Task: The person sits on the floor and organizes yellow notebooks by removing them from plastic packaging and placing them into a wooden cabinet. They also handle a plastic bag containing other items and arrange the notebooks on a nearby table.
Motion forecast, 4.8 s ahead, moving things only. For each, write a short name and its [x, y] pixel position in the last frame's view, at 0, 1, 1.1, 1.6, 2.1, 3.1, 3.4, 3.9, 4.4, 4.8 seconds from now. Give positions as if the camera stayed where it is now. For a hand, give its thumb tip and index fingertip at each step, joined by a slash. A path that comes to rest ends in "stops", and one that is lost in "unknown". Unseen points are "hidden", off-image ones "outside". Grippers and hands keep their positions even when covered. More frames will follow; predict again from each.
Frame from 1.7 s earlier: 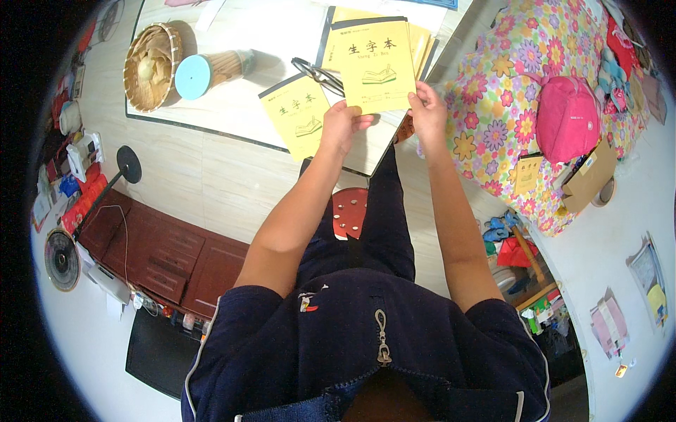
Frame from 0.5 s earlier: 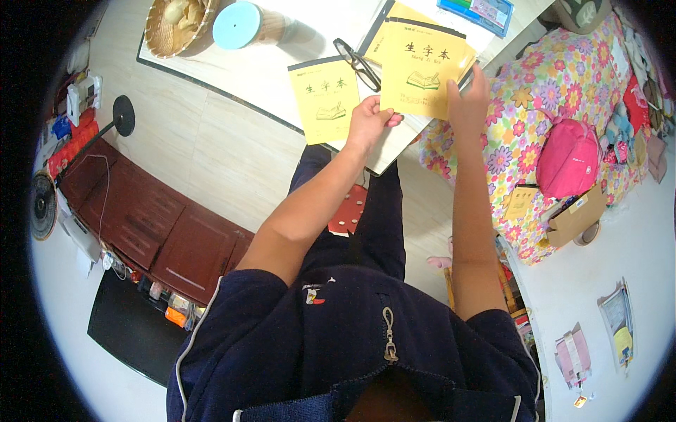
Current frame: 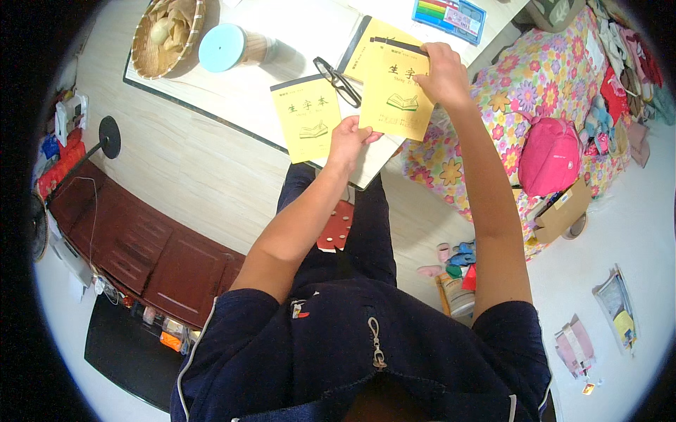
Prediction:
stack of loose yellow notebooks: [399, 90] [397, 92] [397, 92] [406, 102] [389, 126] [408, 171] [389, 161] [328, 4] [311, 0] [311, 0]
clear jar with light blue lid: [236, 49] [236, 49] [236, 49] [236, 49] [236, 49] [236, 49] [236, 49] [236, 49] [236, 49] [235, 34]
left hand: [371, 127]/[370, 121] [368, 132]/[366, 124] [367, 132]/[365, 124] [374, 135]/[375, 122] [367, 132]/[364, 114] [387, 187]/[394, 147] [374, 179]/[373, 135] [323, 21]/[303, 1] [301, 86]/[272, 69] [272, 37]/[249, 29]
right hand: [422, 73]/[425, 50] [430, 125]/[423, 109] [432, 128]/[422, 113] [444, 111]/[442, 110] [403, 163]/[403, 155] [428, 173]/[426, 156] [408, 171]/[409, 153] [412, 156]/[400, 149] [387, 152]/[382, 150] [361, 143]/[358, 141]

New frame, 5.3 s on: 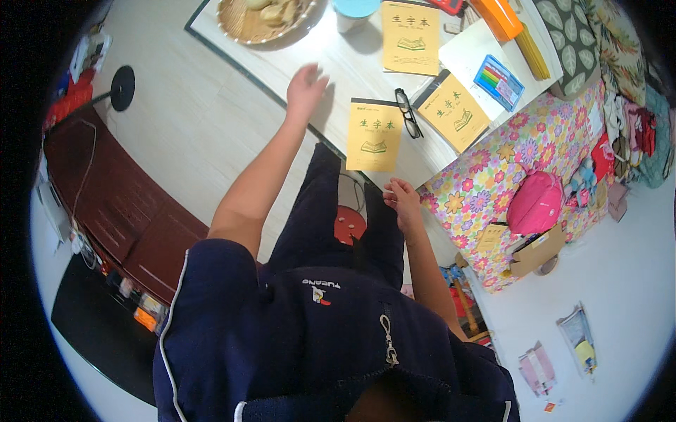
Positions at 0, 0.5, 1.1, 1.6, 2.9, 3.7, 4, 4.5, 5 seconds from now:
brown cabinet door with white inner face: hidden [230, 286] [230, 286] [230, 286] [295, 295] [275, 284] stops
brown cabinet door with white inner face: [169, 237] [169, 237] [169, 237] [169, 237] [137, 197] [159, 241] stops
left hand: [322, 80]/[312, 71] [294, 290]/[296, 289] [276, 287]/[278, 283] [256, 286]/[259, 284] [298, 279]/[301, 274] [248, 248]/[249, 244] [223, 253]/[224, 250] [215, 255]/[215, 252] [213, 247]/[214, 242]
right hand: [394, 183]/[391, 181] [366, 178]/[366, 176] [273, 203]/[277, 201] [182, 243]/[184, 235] [158, 190]/[159, 177] [195, 246]/[195, 243] [200, 251]/[196, 247] [198, 252]/[196, 247] [201, 243]/[201, 240]

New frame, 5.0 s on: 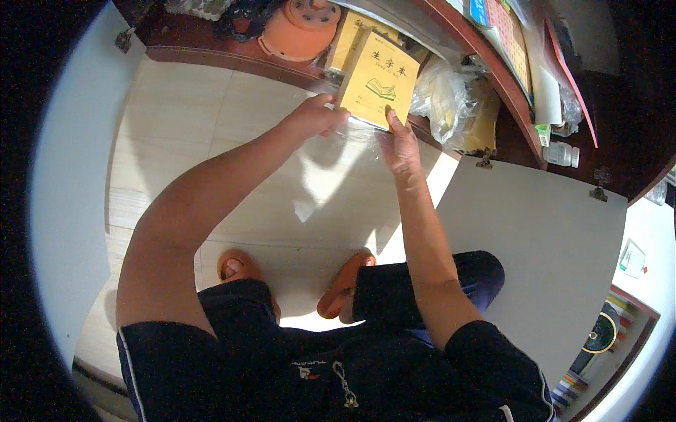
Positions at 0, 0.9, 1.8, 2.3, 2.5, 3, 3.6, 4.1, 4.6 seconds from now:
plastic-wrapped pack of yellow notebooks: [378, 80] [377, 56] [367, 55] stops
white foam wrapping sheet: [412, 23] [391, 17] outside outside outside outside outside outside outside
left hand: [350, 112]/[344, 109] [363, 70]/[350, 67] [354, 74]/[350, 56] [376, 77]/[377, 68] [376, 76]/[377, 69] [381, 78]/[382, 69] [385, 78]/[384, 72] [384, 76]/[385, 68] [378, 89]/[382, 70]
right hand: [392, 111]/[388, 106] [425, 61]/[414, 66] outside outside outside outside outside outside outside

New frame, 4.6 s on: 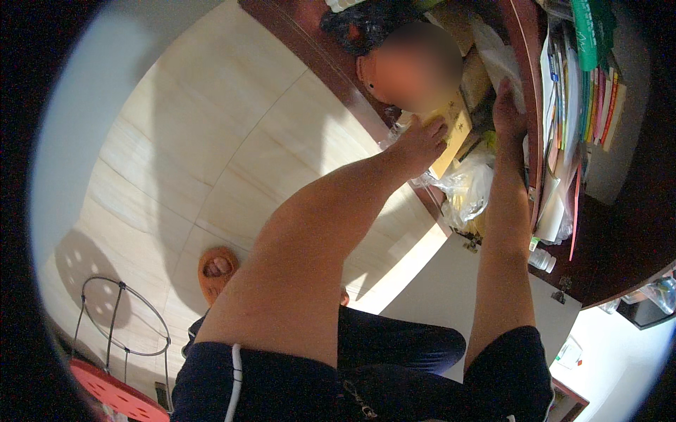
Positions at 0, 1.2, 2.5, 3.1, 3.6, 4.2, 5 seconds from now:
white foam wrapping sheet: [499, 63] [510, 68] [503, 79] [513, 82] [492, 92] [518, 86] [498, 87]
right hand: [531, 99]/[516, 79] [496, 69]/[508, 66] [468, 70]/[478, 56] [473, 70]/[483, 57] [465, 73]/[476, 62] [487, 77]/[496, 66] [476, 82]/[480, 69]

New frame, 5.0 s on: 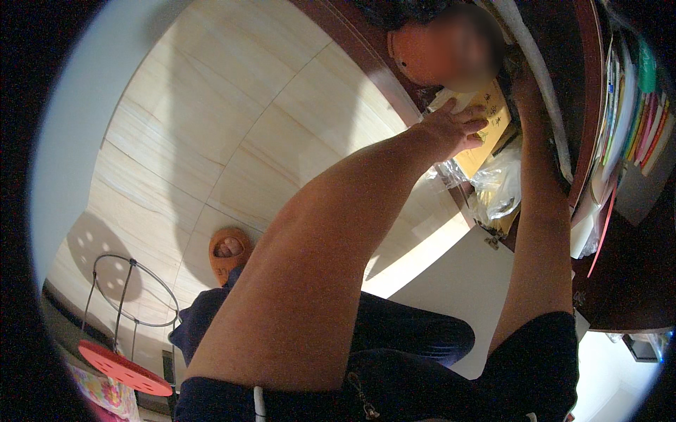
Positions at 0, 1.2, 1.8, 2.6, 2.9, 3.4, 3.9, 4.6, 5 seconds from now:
plastic-wrapped pack of yellow notebooks: [478, 127] [478, 127] [478, 127] [478, 127] [475, 119] [473, 114] [476, 120] [440, 157] [323, 185]
white foam wrapping sheet: [541, 79] [564, 118] [512, 103] stops
crumpled clear plastic bag with yellowish contents: [496, 186] [496, 186] [500, 184] [489, 180] [493, 177] [501, 161] [491, 163] [494, 181] [494, 181]
left hand: [466, 147]/[479, 142] [454, 140]/[482, 137] [438, 127]/[478, 136] [425, 118]/[475, 130] [431, 104]/[466, 89] [442, 93]/[431, 89] [436, 129]/[421, 131] [403, 224]/[377, 220] [310, 187]/[314, 173]
right hand: [517, 70]/[522, 56] [504, 91]/[501, 79] [507, 176]/[531, 178] [438, 189]/[453, 190] [469, 184]/[500, 190] [517, 186]/[518, 186] [482, 164]/[493, 162] [458, 180]/[438, 171] [363, 189]/[365, 179]

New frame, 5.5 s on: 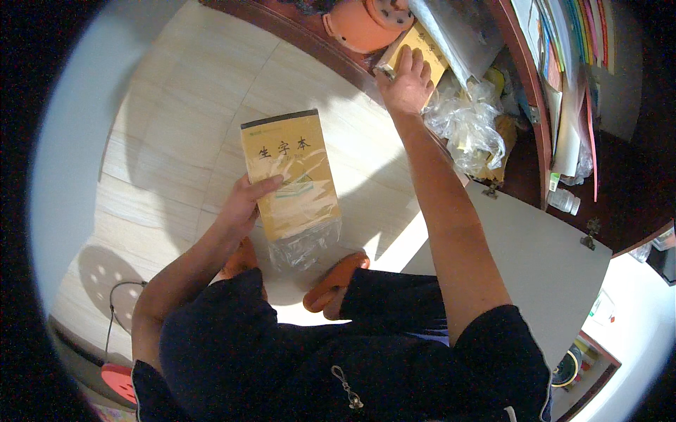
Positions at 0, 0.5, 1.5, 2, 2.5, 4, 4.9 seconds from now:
plastic-wrapped pack of yellow notebooks: [290, 174] [286, 175] [292, 175] [297, 186] [296, 189] [298, 188] [265, 152]
plastic-wrapped pack of yellow notebooks: [416, 58] [466, 67] [427, 65] stops
white foam wrapping sheet: [456, 40] [456, 40] [456, 40] [456, 40] [456, 40] [456, 40] [453, 10]
crumpled clear plastic bag with yellowish contents: [466, 127] [466, 127] [466, 127] [461, 124] [462, 115] [484, 112] [496, 101]
left hand: [278, 179]/[282, 171] [279, 178]/[283, 169] [273, 179]/[277, 170] [273, 188]/[276, 177] [271, 192]/[274, 183] [281, 190]/[283, 182] [259, 152]/[247, 136]
right hand: [377, 77]/[412, 49] [473, 91]/[489, 98] [415, 110]/[425, 93] [424, 104]/[439, 104] [452, 138]/[468, 124] [463, 131]/[474, 124] [469, 46]/[459, 37]

